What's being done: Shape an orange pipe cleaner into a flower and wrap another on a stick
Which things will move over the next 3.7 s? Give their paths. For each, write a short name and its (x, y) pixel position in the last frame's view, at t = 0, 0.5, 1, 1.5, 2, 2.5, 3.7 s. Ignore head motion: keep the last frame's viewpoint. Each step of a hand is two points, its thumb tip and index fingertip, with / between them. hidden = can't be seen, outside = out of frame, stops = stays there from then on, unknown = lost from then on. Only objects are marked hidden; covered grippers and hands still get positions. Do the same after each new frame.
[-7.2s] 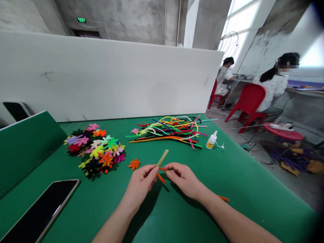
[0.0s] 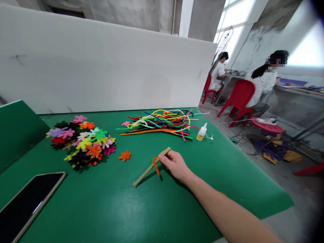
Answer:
pale bamboo stick: (152, 166) (155, 163) (157, 162) (147, 165) (147, 165) (146, 161) (154, 185)
orange pipe cleaner: (156, 162) (158, 160) (159, 159) (163, 162) (169, 171) (169, 168) (159, 177)
right hand: (160, 157)/(161, 161) (161, 154)/(162, 159) (162, 152)/(162, 157) (158, 161)/(155, 164) (153, 172)/(153, 171) (157, 167)/(154, 168) (160, 170)/(157, 171)

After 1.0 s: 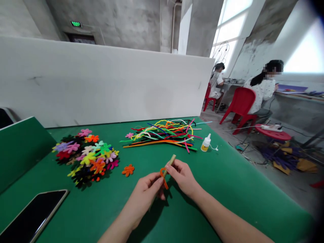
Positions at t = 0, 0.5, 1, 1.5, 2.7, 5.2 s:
pale bamboo stick: (162, 178) (151, 181) (151, 181) (151, 176) (160, 204) (156, 181)
orange pipe cleaner: (164, 173) (168, 177) (174, 187) (174, 184) (165, 194) (171, 173)
left hand: (168, 178)/(171, 179) (158, 177)/(156, 182) (157, 176)/(155, 180) (155, 175)/(156, 180) (167, 205)/(170, 219) (159, 183)/(162, 178)
right hand: (167, 166)/(166, 171) (163, 176)/(160, 178) (157, 188)/(157, 186) (162, 182)/(158, 183) (165, 186)/(162, 187) unknown

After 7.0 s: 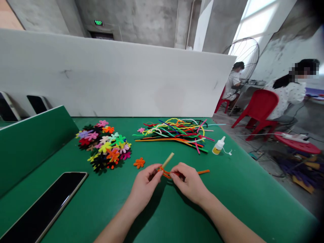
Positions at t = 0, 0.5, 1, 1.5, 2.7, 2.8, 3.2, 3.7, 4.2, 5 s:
pale bamboo stick: (159, 170) (163, 174) (161, 177) (163, 178) (162, 173) (162, 173) (159, 176) (168, 199) (162, 176) (166, 180)
orange pipe cleaner: (180, 175) (180, 178) (178, 180) (177, 179) (177, 177) (177, 178) (174, 178) (175, 190) (169, 176) (168, 181)
left hand: (165, 171)/(165, 168) (168, 174)/(168, 175) (167, 171)/(167, 174) (167, 173)/(171, 172) (167, 173)/(168, 174) (166, 173)/(168, 174) (166, 176)/(169, 181) (176, 201)/(173, 216) (169, 177)/(170, 174) (169, 183)/(172, 187)
right hand: (172, 175)/(170, 177) (169, 178)/(167, 182) (167, 179)/(165, 182) (168, 175)/(167, 184) (168, 179)/(166, 180) (168, 179)/(166, 180) (174, 179)/(172, 181) (173, 183)/(172, 179) (176, 176)/(172, 179) (174, 179)/(171, 180)

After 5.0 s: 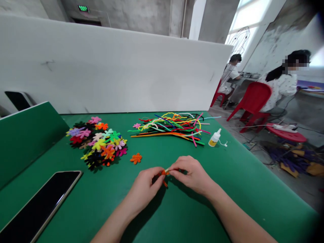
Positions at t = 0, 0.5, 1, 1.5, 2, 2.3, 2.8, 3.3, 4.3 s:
pale bamboo stick: (163, 173) (165, 190) (162, 172) (162, 170) (162, 172) (163, 174) (159, 171) (158, 177) (160, 170)
orange pipe cleaner: (166, 175) (172, 189) (166, 171) (165, 170) (165, 170) (164, 174) (161, 170) stops
left hand: (167, 176)/(170, 180) (172, 192)/(170, 206) (168, 174)/(170, 167) (167, 172)/(171, 164) (166, 173)/(166, 164) (165, 177)/(168, 163) (166, 170)/(168, 170) (166, 168)/(167, 169) (167, 169)/(169, 164)
right hand: (171, 172)/(168, 174) (172, 178)/(170, 178) (173, 170)/(169, 175) (168, 166)/(168, 173) (167, 169)/(166, 174) (165, 173)/(167, 181) (166, 171)/(164, 177) (164, 174)/(166, 177) (168, 167)/(165, 172)

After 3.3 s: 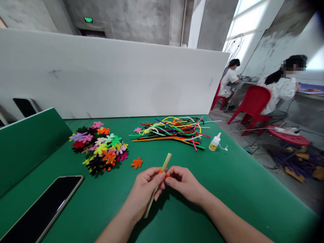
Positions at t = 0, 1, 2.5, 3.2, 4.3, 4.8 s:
pale bamboo stick: (158, 182) (161, 175) (164, 174) (166, 173) (163, 169) (163, 173)
orange pipe cleaner: (163, 174) (164, 174) (167, 173) (168, 173) (166, 167) (167, 167)
left hand: (167, 173)/(168, 174) (168, 174)/(170, 169) (166, 178)/(169, 174) (168, 176)/(174, 170) (169, 168)/(168, 163) (166, 165)/(168, 163)
right hand: (165, 179)/(167, 182) (169, 172)/(166, 177) (171, 168)/(170, 171) (169, 171)/(167, 173) (171, 171)/(167, 170) (170, 170)/(168, 170)

